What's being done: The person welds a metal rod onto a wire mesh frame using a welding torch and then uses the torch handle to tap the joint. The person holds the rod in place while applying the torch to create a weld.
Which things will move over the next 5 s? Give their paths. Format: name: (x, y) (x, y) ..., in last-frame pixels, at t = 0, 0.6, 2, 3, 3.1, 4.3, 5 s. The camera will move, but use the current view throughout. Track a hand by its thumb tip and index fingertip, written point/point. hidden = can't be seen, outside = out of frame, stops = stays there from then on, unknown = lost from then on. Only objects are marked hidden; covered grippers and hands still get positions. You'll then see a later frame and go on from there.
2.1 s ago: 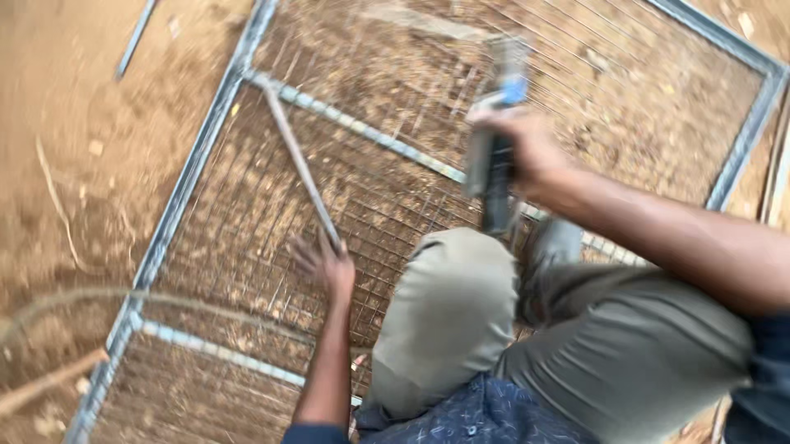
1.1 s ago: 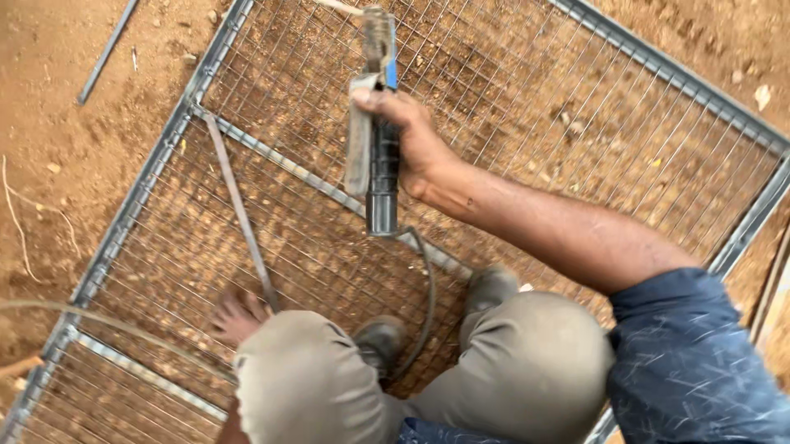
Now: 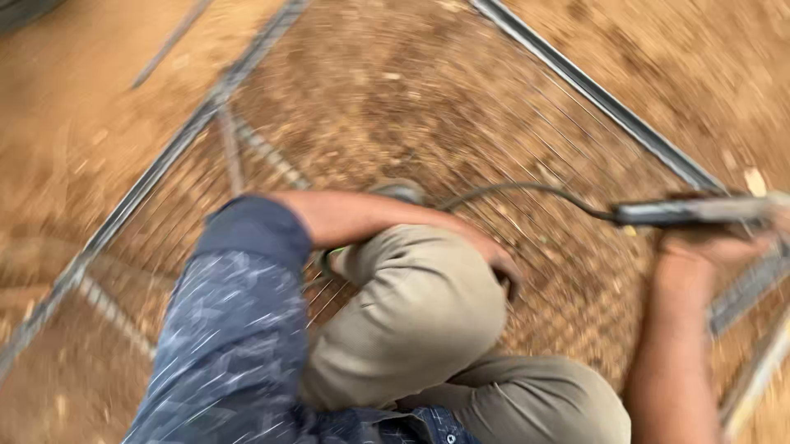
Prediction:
blue and black welding electrode holder: (704, 212) (558, 188) (666, 305) outside outside (662, 395) (650, 396)
flat metal bar: (231, 154) (231, 154) (602, 114) (788, 218) outside (713, 211) (716, 212)
left hand: (491, 301)/(508, 302) (340, 143)/(327, 117) (528, 111)/(545, 91) (738, 204)/(734, 195) (756, 218)/(760, 205) (670, 199)/(683, 201) (673, 202)/(686, 200)
right hand: outside/(740, 197) (567, 174)/(561, 169) (711, 317)/(693, 299) outside outside (650, 378)/(654, 392) (638, 383)/(640, 397)

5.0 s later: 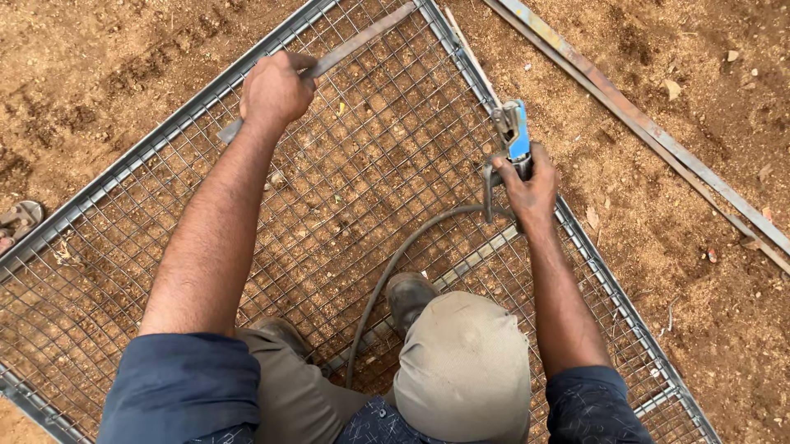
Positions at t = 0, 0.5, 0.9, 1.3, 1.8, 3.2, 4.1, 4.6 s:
blue and black welding electrode holder: (515, 150) (497, 144) (494, 140) (491, 135) (490, 132) (623, 127) (557, 175) (541, 146)
flat metal bar: (317, 70) (319, 70) (319, 72) (317, 73) (318, 73) (322, 68) (299, 29) (311, 36)
left hand: (314, 82)/(315, 65) (315, 85)/(316, 65) (315, 87)/(316, 67) (317, 89)/(313, 68) (315, 91)/(314, 68) (318, 86)/(318, 65) (295, 47)/(292, 39) (317, 49)/(299, 45)
right hand: (500, 160)/(515, 159) (476, 157)/(505, 140) (475, 154)/(504, 137) (470, 150)/(497, 137) (471, 145)/(497, 135) (613, 144)/(622, 106) (543, 180)/(558, 155) (520, 158)/(545, 128)

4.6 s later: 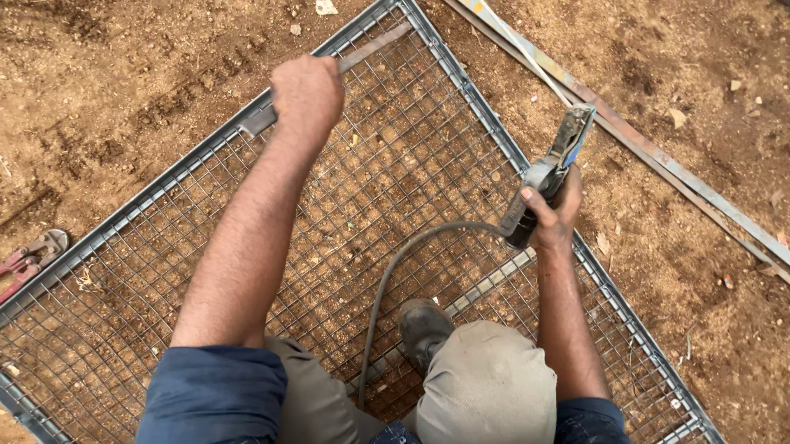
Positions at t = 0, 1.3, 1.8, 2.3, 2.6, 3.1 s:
blue and black welding electrode holder: (549, 176) (481, 121) (478, 117) (481, 114) (504, 123) (533, 185)
left hand: (331, 87)/(314, 83) (325, 103)/(323, 90) (325, 100)/(324, 90) (323, 95)/(323, 88) (321, 97)/(323, 86) (318, 100)/(322, 89)
right hand: (528, 188)/(552, 159) (456, 161)/(501, 119) (450, 157)/(494, 111) (452, 154)/(491, 116) (465, 159)/(509, 127) (506, 196)/(532, 178)

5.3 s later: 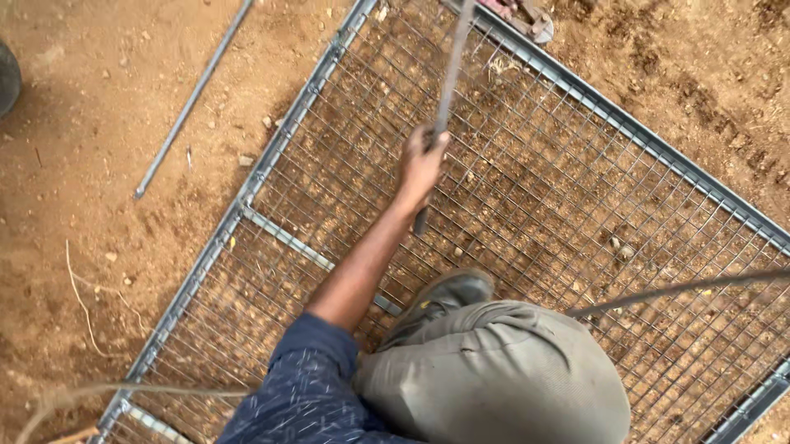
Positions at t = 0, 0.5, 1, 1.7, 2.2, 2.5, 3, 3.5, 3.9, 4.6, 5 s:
blue and black welding electrode holder: hidden outside outside outside outside outside outside outside outside outside (354, 98)
flat metal bar: (444, 111) (250, 89) (177, 76) (220, 126) (203, 139) (184, 88) (172, 13) (120, 18) (218, 82) (194, 81) (184, 80)
left hand: (445, 137)/(443, 131) (241, 120)/(238, 103) (185, 88)/(177, 90) (239, 139)/(241, 136) (213, 146)/(222, 141) (182, 83)/(196, 78) outside/(152, 1) outside (241, 69)/(228, 62) (220, 73)/(209, 54) (286, 79)/(237, 44)

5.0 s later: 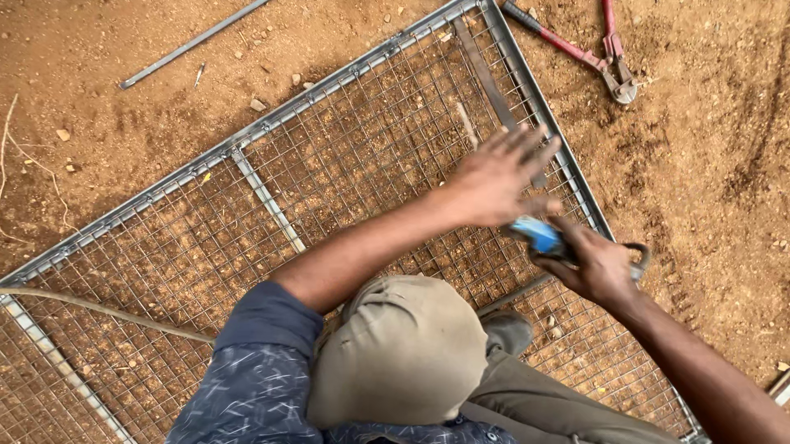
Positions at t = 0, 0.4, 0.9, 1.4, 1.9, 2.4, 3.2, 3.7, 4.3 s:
blue and black welding electrode holder: (546, 241) (450, 155) (452, 153) (449, 149) (448, 148) (454, 133) (456, 134) (453, 135) (435, 124)
flat metal bar: (500, 105) (518, 93) (542, 87) (539, 90) (541, 91) (543, 91) (541, 90) (543, 91) (577, 54)
left hand: (554, 202)/(553, 136) (601, 177)/(597, 131) (631, 155)/(636, 101) (626, 166)/(633, 112) (626, 167)/(632, 113) (627, 165)/(630, 113) (628, 164)/(628, 113) (628, 166)/(628, 115) (639, 127)/(602, 105)
right hand: (540, 264)/(554, 220) (452, 199)/(462, 200) (436, 190)/(442, 193) (436, 184)/(442, 188) (434, 181)/(439, 186) (437, 167)/(442, 172) stops

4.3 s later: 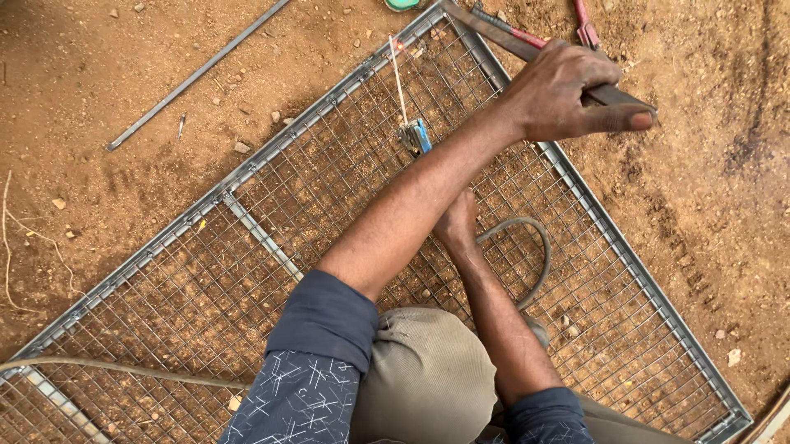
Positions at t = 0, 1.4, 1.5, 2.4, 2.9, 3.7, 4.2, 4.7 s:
blue and black welding electrode holder: (420, 142) (432, 168) (426, 177) (532, 223) (625, 142) (585, 130) (582, 129) (564, 124)
flat metal bar: (549, 62) (484, 100) (462, 107) (419, 81) (410, 68) (405, 104) (385, 59) (383, 96)
left hand: (623, 131)/(583, 108) (545, 147)/(492, 150) (519, 151)/(468, 157) (426, 94)/(424, 63) (410, 78)/(394, 83) (405, 132)/(401, 109) (368, 91)/(378, 72) (372, 130)/(377, 107)
right hand: (429, 185)/(434, 191) (420, 181)/(444, 158) (410, 188)/(435, 161) (527, 248)/(534, 202) (599, 161)/(631, 119) (580, 131)/(593, 104) (578, 127)/(587, 100) (560, 123)/(572, 97)

